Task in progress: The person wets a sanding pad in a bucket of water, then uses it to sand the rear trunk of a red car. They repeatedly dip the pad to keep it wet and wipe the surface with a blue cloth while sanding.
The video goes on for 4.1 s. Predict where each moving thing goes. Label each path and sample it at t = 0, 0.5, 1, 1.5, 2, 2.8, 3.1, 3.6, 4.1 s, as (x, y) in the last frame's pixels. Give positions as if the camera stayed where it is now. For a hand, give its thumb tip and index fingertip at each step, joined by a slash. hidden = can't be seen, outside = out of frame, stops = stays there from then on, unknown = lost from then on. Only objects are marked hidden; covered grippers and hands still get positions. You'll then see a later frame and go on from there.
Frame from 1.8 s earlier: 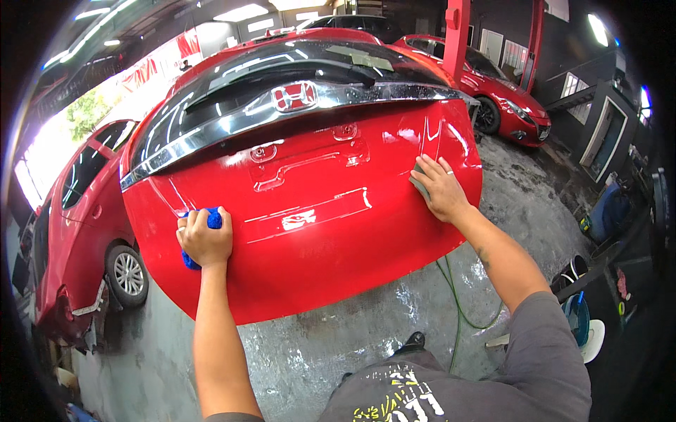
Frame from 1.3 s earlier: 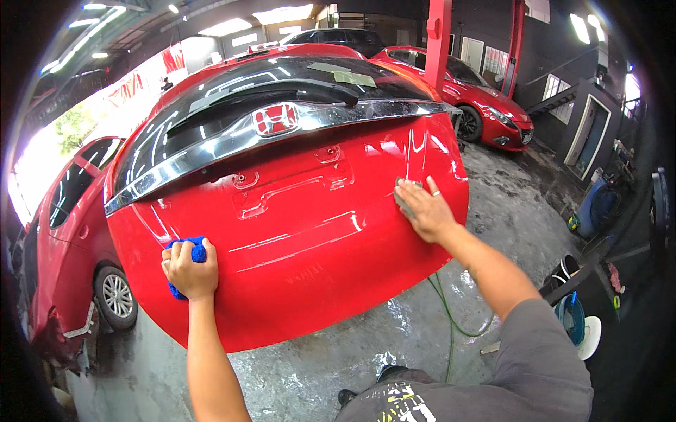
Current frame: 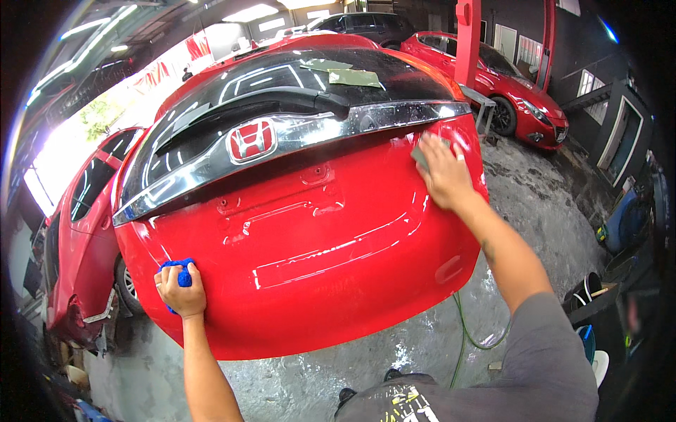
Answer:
grey sanding pad: (420, 156) (396, 218) (393, 199) (387, 158) (401, 143) (396, 145) (370, 164) (421, 148) (425, 154)
right hand: (419, 172)/(421, 145) (393, 231)/(396, 198) (391, 213)/(393, 178) (379, 165)/(396, 141) (393, 147)/(414, 133) (381, 155)/(400, 136) (366, 172)/(381, 145) (420, 158)/(426, 132) (425, 166)/(431, 138)

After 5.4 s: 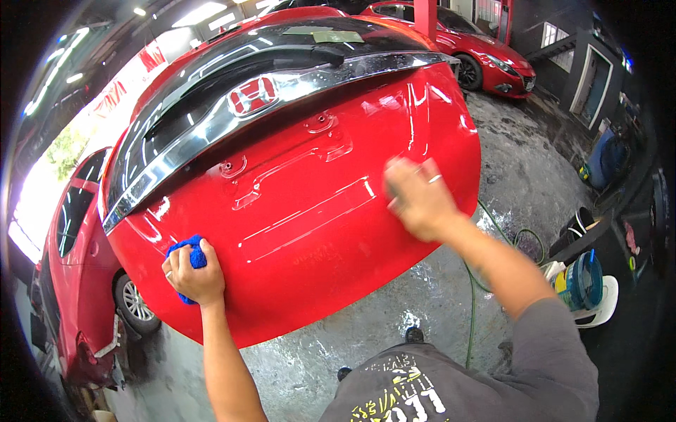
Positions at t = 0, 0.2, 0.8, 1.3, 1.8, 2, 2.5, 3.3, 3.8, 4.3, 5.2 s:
grey sanding pad: (394, 188) (377, 187) (314, 202) (356, 176) (353, 148) (354, 150) (356, 162) (355, 117) (381, 98) (321, 129) (408, 171)
right hand: (392, 201)/(391, 169) (374, 198)/(384, 167) (310, 220)/(315, 182) (349, 188)/(356, 151) (352, 159)/(356, 126) (353, 164)/(354, 131) (353, 177)/(355, 142) (353, 127)/(363, 101) (378, 105)/(388, 89) (320, 140)/(324, 115) (407, 186)/(404, 154)

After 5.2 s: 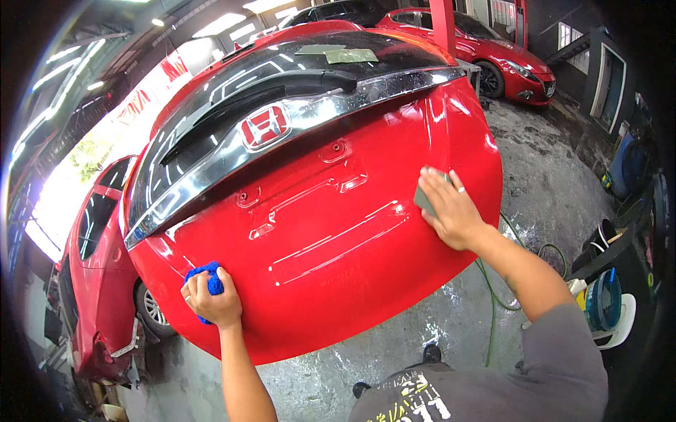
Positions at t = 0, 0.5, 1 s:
grey sanding pad: (426, 197) (281, 280) (343, 221)
right hand: (424, 213)/(422, 179) (282, 292)/(283, 255) (343, 233)/(348, 196)

